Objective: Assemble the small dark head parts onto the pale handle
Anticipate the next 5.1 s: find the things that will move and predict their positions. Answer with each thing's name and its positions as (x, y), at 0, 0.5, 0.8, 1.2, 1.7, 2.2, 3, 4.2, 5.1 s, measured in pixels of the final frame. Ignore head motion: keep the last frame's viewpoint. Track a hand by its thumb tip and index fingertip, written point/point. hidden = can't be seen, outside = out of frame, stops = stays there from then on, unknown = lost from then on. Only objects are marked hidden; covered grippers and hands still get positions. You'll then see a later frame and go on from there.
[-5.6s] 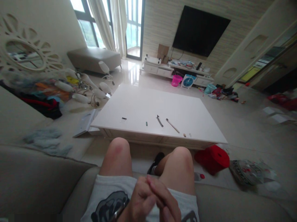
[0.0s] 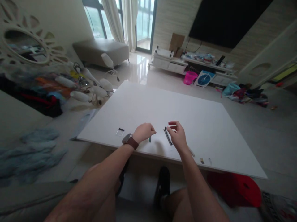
clear plastic cartridge case: (120, 131) (120, 131) (120, 131) (120, 131) (134, 129) (150, 126) (157, 130) (157, 128) (158, 127)
small dark razor cartridge: (150, 139) (154, 136) (157, 134) (161, 126) (167, 122) (171, 124) (168, 120) (158, 126) (159, 127)
left hand: (154, 133)/(153, 134) (149, 142)/(153, 139) (157, 139)/(159, 130) (162, 131)/(164, 122) (127, 133)/(126, 127) (153, 124)/(152, 121) (157, 124)/(159, 124) (157, 123)/(160, 123) (159, 126)/(159, 122)
right hand: (167, 127)/(168, 125) (164, 125)/(163, 124) (166, 130)/(166, 129) (162, 127)/(162, 125) (166, 123)/(165, 122) (173, 122)/(172, 120) (168, 121)/(168, 120) (161, 127)/(160, 125) (167, 124)/(166, 123)

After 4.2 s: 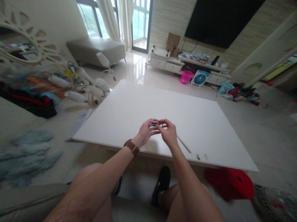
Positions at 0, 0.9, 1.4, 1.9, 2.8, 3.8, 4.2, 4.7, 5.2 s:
black and silver razor handle: (165, 133) (165, 133) (165, 133) (165, 133) (164, 131) (161, 125) (163, 127) (163, 124) (166, 127)
clear plastic cartridge case: (154, 126) (155, 124) (155, 124) (148, 123) (149, 123) (152, 123) stops
small dark razor cartridge: (155, 124) (156, 125) (156, 124) (148, 124) (149, 124) hidden hidden (151, 124) (152, 126)
left hand: (154, 121)/(157, 121) (156, 124)/(157, 120) (156, 124)/(157, 120) (147, 116)/(152, 118) (149, 121)/(150, 119) (154, 120)/(155, 121) (157, 121)/(157, 123) (152, 121)/(155, 120) (153, 119)/(156, 122)
right hand: (158, 125)/(157, 123) (164, 121)/(163, 121) (164, 122)/(163, 122) (172, 119)/(174, 116) (161, 137)/(161, 136) (162, 130)/(160, 126) (162, 130)/(160, 126) (161, 125)/(161, 124) (164, 121)/(160, 124)

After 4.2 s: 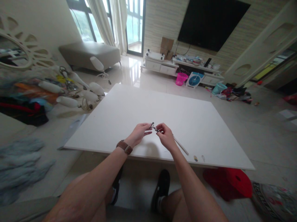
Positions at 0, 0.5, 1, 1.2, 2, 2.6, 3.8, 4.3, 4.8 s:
black and silver razor handle: (158, 130) (158, 128) (160, 131) (157, 131) (156, 131) (156, 132) (162, 129) (160, 130) (166, 128)
small dark razor cartridge: hidden (147, 128) (148, 130) hidden hidden hidden (151, 131) stops
left hand: (152, 124)/(153, 127) (148, 124)/(151, 124) (149, 123)/(152, 125) (148, 122)/(153, 126) (152, 126)/(153, 128) (152, 125)/(154, 126) (150, 126)/(152, 124) (151, 126)/(153, 125) (153, 133)/(154, 125)
right hand: (158, 133)/(156, 129) (157, 128)/(157, 127) (160, 124)/(155, 127) (155, 127)/(154, 132) (154, 129)/(153, 133) (152, 134)/(151, 135) (156, 131)/(156, 129) (154, 132)/(153, 131) (161, 128)/(160, 127)

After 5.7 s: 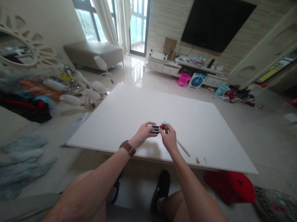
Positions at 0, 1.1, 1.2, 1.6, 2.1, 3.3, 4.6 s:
black and silver razor handle: (166, 128) (161, 131) stops
clear plastic cartridge case: (155, 129) (150, 133) (150, 133) (151, 133) (152, 133) (152, 130) (152, 130)
left hand: (155, 130)/(156, 125) (152, 133)/(152, 130) (151, 133)/(152, 130) (153, 131)/(155, 129) stops
right hand: (161, 128)/(160, 128) (155, 132)/(156, 132) (155, 132)/(155, 133) (156, 130)/(156, 131) stops

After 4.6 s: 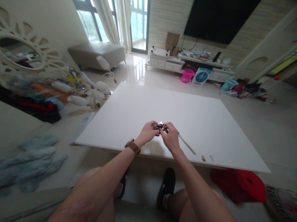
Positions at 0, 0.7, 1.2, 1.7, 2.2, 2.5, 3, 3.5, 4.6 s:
black and silver razor handle: (165, 128) (164, 130) (166, 128) (166, 128) (170, 127) (170, 126) (162, 126) (158, 125) (156, 132)
clear plastic cartridge case: (156, 128) (156, 129) (133, 125) (114, 127) (111, 132) stops
left hand: (161, 131)/(160, 127) (160, 134)/(160, 131) (137, 128)/(136, 121) (118, 131)/(113, 123) (154, 137)/(154, 131) (173, 144)/(172, 133) (166, 139)/(168, 130) (163, 133)/(162, 130) (156, 122)/(162, 129)
right hand: (162, 128)/(161, 128) (161, 130)/(162, 132) (162, 127)/(162, 128) (162, 129)/(162, 128) (163, 123)/(162, 122) (163, 123)/(162, 122) (159, 127)/(159, 122) (167, 126)/(166, 120) (166, 123)/(165, 123)

